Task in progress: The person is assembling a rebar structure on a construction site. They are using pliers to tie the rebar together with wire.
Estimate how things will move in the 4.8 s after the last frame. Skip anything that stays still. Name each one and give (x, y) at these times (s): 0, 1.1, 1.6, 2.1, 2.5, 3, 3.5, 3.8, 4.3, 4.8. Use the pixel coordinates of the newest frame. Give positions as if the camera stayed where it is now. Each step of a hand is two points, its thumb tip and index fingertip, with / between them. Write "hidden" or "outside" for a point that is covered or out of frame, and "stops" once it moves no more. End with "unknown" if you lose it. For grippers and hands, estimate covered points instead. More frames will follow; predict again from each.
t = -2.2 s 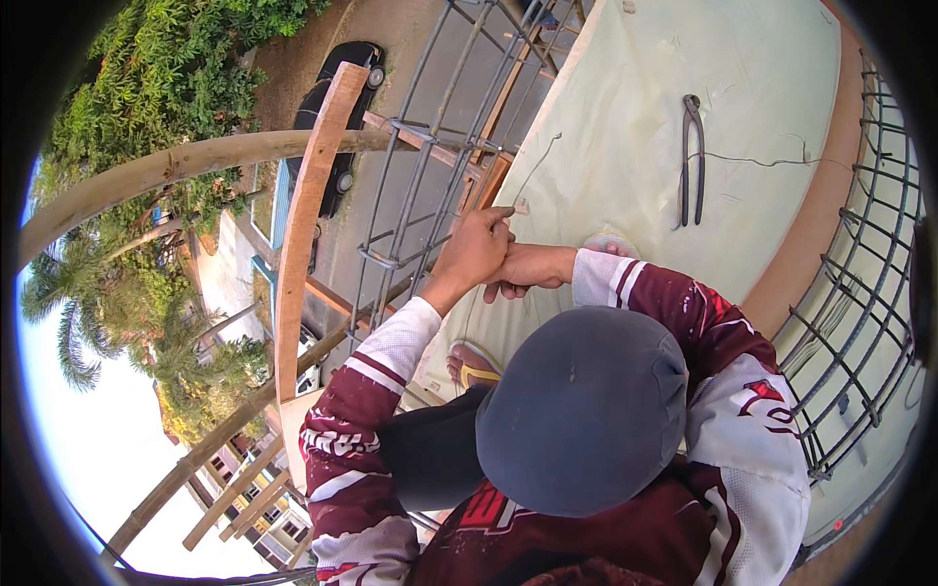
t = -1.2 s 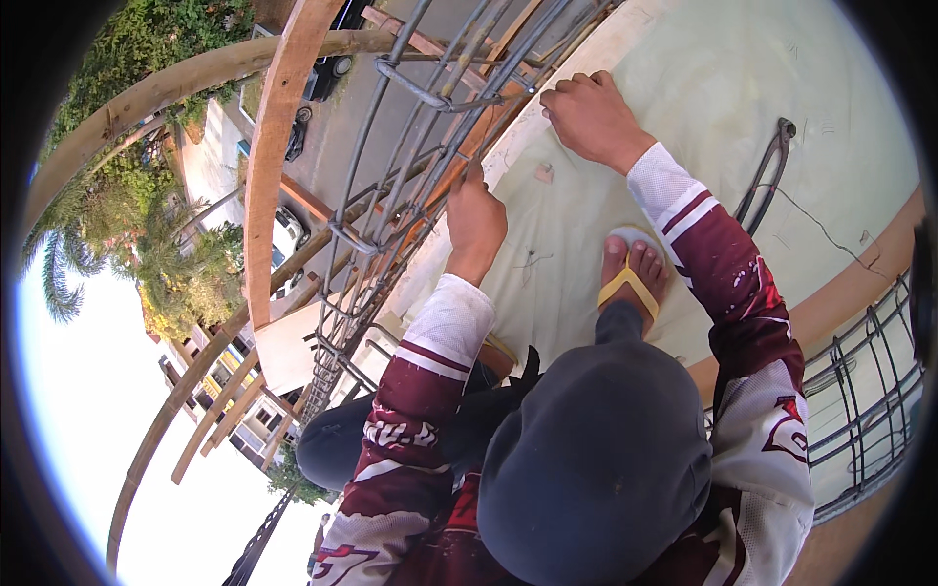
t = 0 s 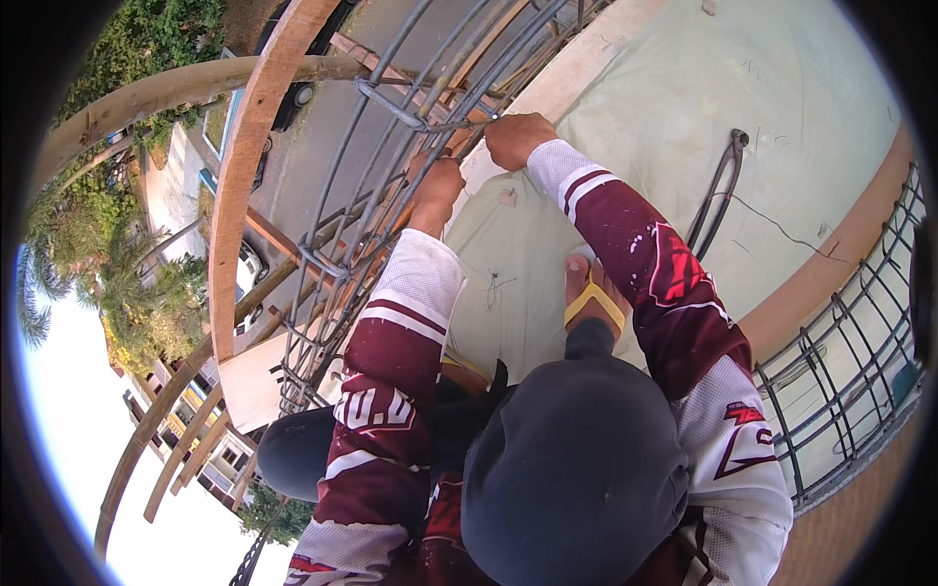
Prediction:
short piece of tie wire: (475, 145) (504, 136) (505, 121) (505, 121) hidden hidden hidden hidden hidden (497, 126)
left hand: (449, 157)/(452, 154) (484, 125)/(481, 128) (484, 122)/(485, 118) (505, 125)/(492, 125) (506, 114)/(487, 125) (503, 118)/(490, 126) (500, 119)/(486, 130) (487, 113)/(475, 126) (491, 110)/(477, 122) (482, 146)/(476, 139)
right hand: (506, 150)/(503, 149) (521, 139)/(521, 139) (528, 110)/(523, 115) (514, 86)/(505, 81) (506, 91)/(495, 80) (505, 91)/(494, 75) (502, 117)/(504, 102) (494, 118)/(500, 112) (506, 138)/(503, 131) (526, 118)/(529, 116)

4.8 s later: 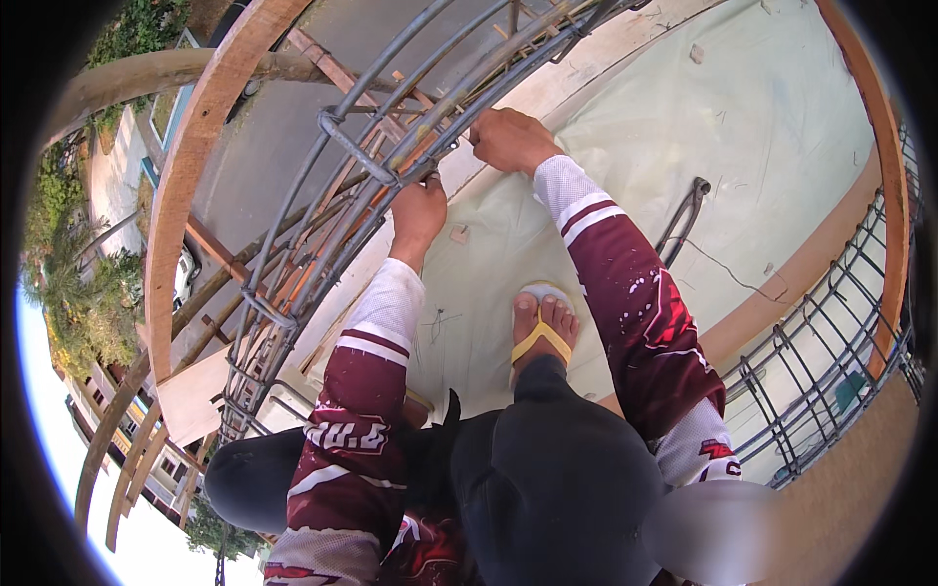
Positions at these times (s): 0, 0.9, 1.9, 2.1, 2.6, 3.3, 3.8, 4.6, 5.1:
black steel pincer pliers: (684, 217) (684, 217) (684, 217) (684, 217) (684, 217) (669, 236) (679, 230) (677, 233) (643, 205)
short piece of tie wire: (451, 151) (480, 211) (525, 195) (526, 196) (521, 181) (494, 207) (480, 209) (460, 209) (455, 207)
left hand: (434, 172)/(428, 163) (454, 176)/(461, 166) (467, 162)/(468, 162) (467, 163)/(469, 163) (458, 152)/(463, 151) (465, 188)/(463, 200) (477, 203)/(494, 202) (462, 226)/(479, 227) (458, 226)/(474, 228)
right hand: (484, 146)/(486, 143) (465, 167)/(476, 156) (486, 150)/(476, 145) (484, 150)/(474, 145) (488, 152)/(486, 143) (662, 210)/(676, 204) (644, 270)/(685, 253) (667, 270)/(672, 272) (622, 253)/(633, 251)

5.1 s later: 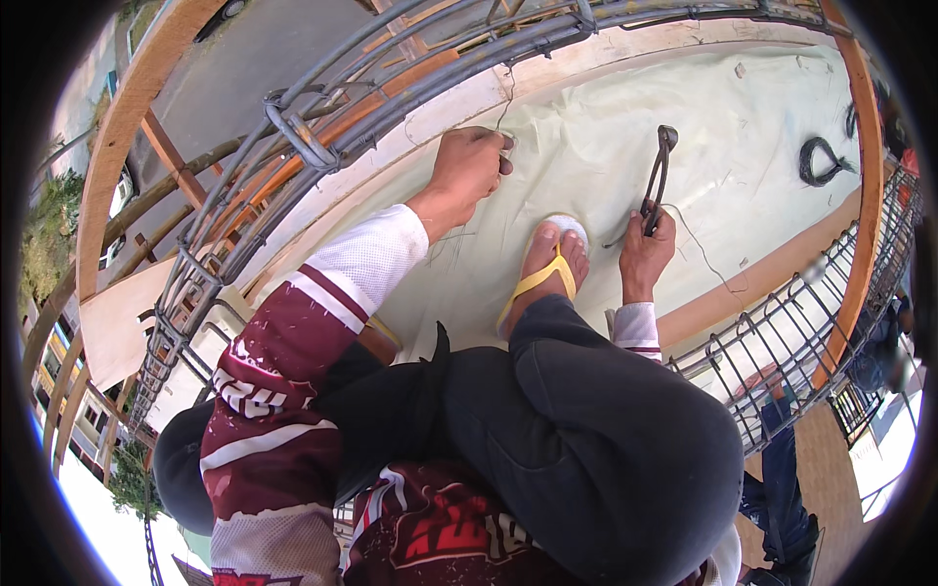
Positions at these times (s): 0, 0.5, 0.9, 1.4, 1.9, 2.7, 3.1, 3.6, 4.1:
black steel pincer pliers: (658, 176) (588, 172) (536, 159) (539, 152) (498, 165) (493, 147) (492, 144) (488, 145) (503, 143)
short piece of tie wire: (500, 120) (510, 124) (494, 125) (483, 120) (467, 135) hidden hidden hidden (466, 124)
left hand: (501, 139)/(511, 148) (502, 146)/(516, 155) (477, 146)/(490, 154) (454, 143)/(461, 145) (448, 149)/(450, 145) (442, 146)/(453, 138) stops
right hand: (632, 214)/(641, 215) (593, 217)/(605, 217) (550, 209)/(553, 188) (550, 191)/(546, 177) (519, 199)/(515, 179) (499, 182)/(496, 156) (495, 171)/(498, 152) (496, 169)/(497, 150) (518, 173)/(509, 152)

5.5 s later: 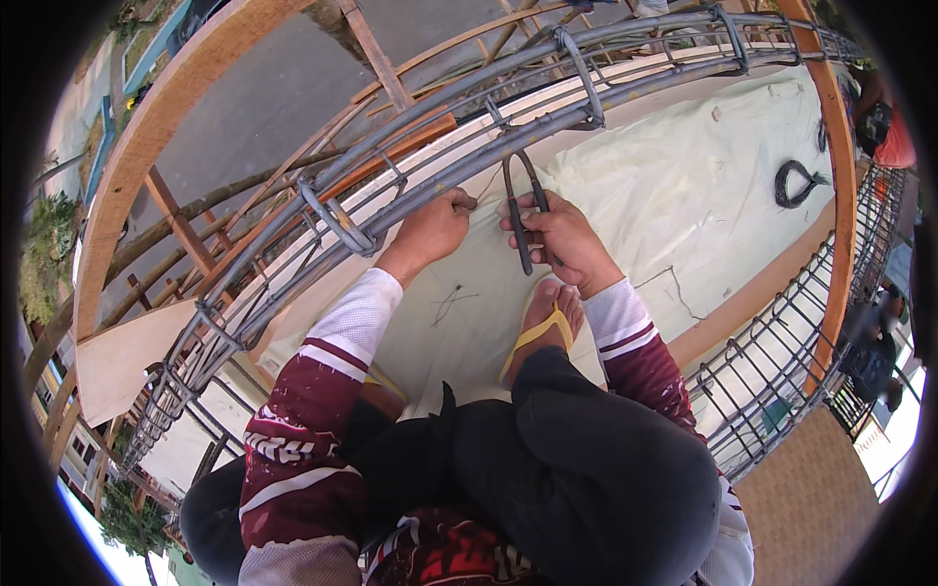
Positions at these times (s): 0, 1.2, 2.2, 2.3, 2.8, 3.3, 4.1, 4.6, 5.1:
black steel pincer pliers: (523, 198) (516, 195) (524, 196) (526, 194) (538, 181) (538, 182) (501, 162) (482, 151) (470, 170)
short piece of tie wire: (487, 188) (480, 185) (494, 206) (494, 206) (503, 222) (606, 195) (456, 240) (438, 231) hidden
left hand: (459, 209)/(470, 204) (444, 213)/(455, 207) (486, 143)/(490, 124) (488, 146)/(492, 128) (519, 163)/(511, 164) (517, 145)/(519, 160) (486, 162)/(483, 151) (497, 151)/(466, 175) (483, 154)/(451, 157)
right hand: (528, 218)/(520, 204) (520, 220)/(516, 201) (533, 211)/(523, 197) (528, 206)/(520, 199) (537, 214)/(565, 201) (533, 202)/(540, 204) (469, 238)/(493, 229) (431, 245)/(442, 225) (423, 228)/(417, 210)

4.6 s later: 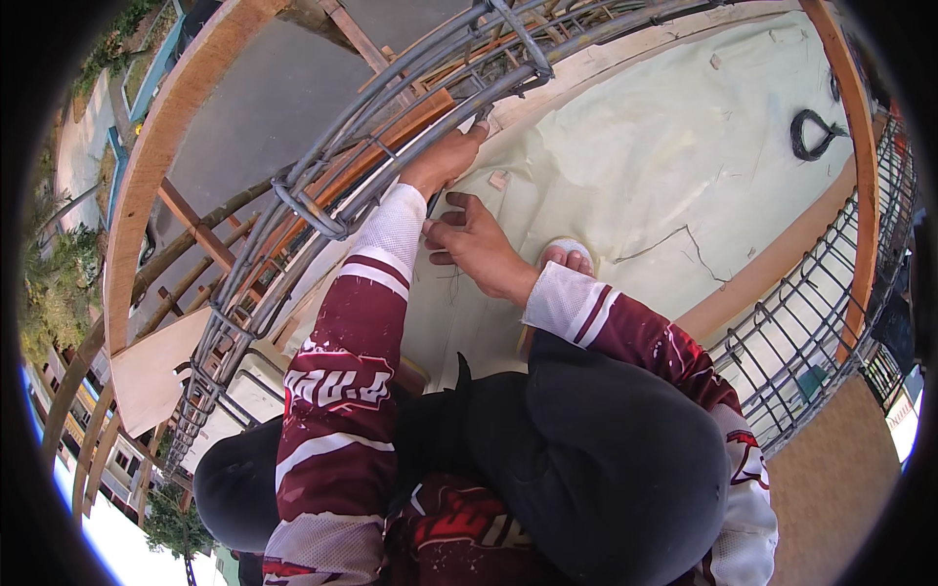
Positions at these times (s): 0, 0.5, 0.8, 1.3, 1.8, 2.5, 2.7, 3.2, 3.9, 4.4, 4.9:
black steel pincer pliers: (476, 126) (464, 145) (471, 150) (479, 157) (464, 165) (461, 134) (467, 133) (469, 137) (458, 163) (463, 144) (460, 147)
left hand: (489, 124)/(465, 151) (474, 129)/(446, 136) (454, 138)/(445, 135) (472, 128)/(477, 147) (480, 124)/(478, 154) (458, 152)/(439, 168) (463, 155)/(441, 169) (480, 156)/(439, 161) (470, 178)/(461, 175) (466, 169)/(440, 185) (462, 177)/(429, 175)
right hand: (429, 222)/(443, 203) (421, 208)/(416, 191) (445, 215)/(446, 185) (456, 172)/(459, 182) (448, 183)/(437, 212) (475, 235)/(468, 239) (483, 232)/(476, 235) (490, 214)/(481, 215) (501, 203)/(490, 201) stops

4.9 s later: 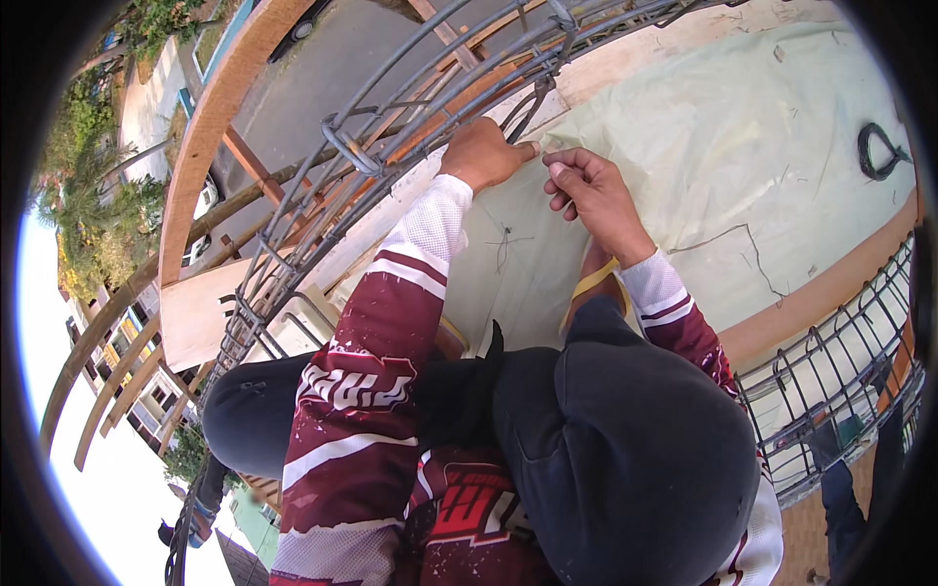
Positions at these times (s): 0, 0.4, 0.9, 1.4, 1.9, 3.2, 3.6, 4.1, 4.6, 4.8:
black steel pincer pliers: (520, 117) (526, 129) (531, 129) (534, 130) (535, 130) (523, 113) (526, 114) (523, 130) (517, 111) (516, 119)
left hand: (520, 146)/(489, 142) (524, 124)/(536, 142) (519, 137)/(518, 152) (524, 127)/(534, 142) (554, 135)/(562, 149) (503, 159)/(489, 148) (530, 133)/(498, 165) (521, 130)/(520, 150) (500, 146)/(483, 140) (522, 134)/(511, 161)
right hand: (556, 167)/(546, 165) (569, 160)/(557, 158) (524, 159)/(522, 163) (533, 157)/(527, 160) (534, 160)/(542, 159) (558, 158)/(551, 154) (553, 155)/(545, 153) (548, 151)/(538, 148) (539, 150)/(532, 149) (534, 151)/(527, 151)

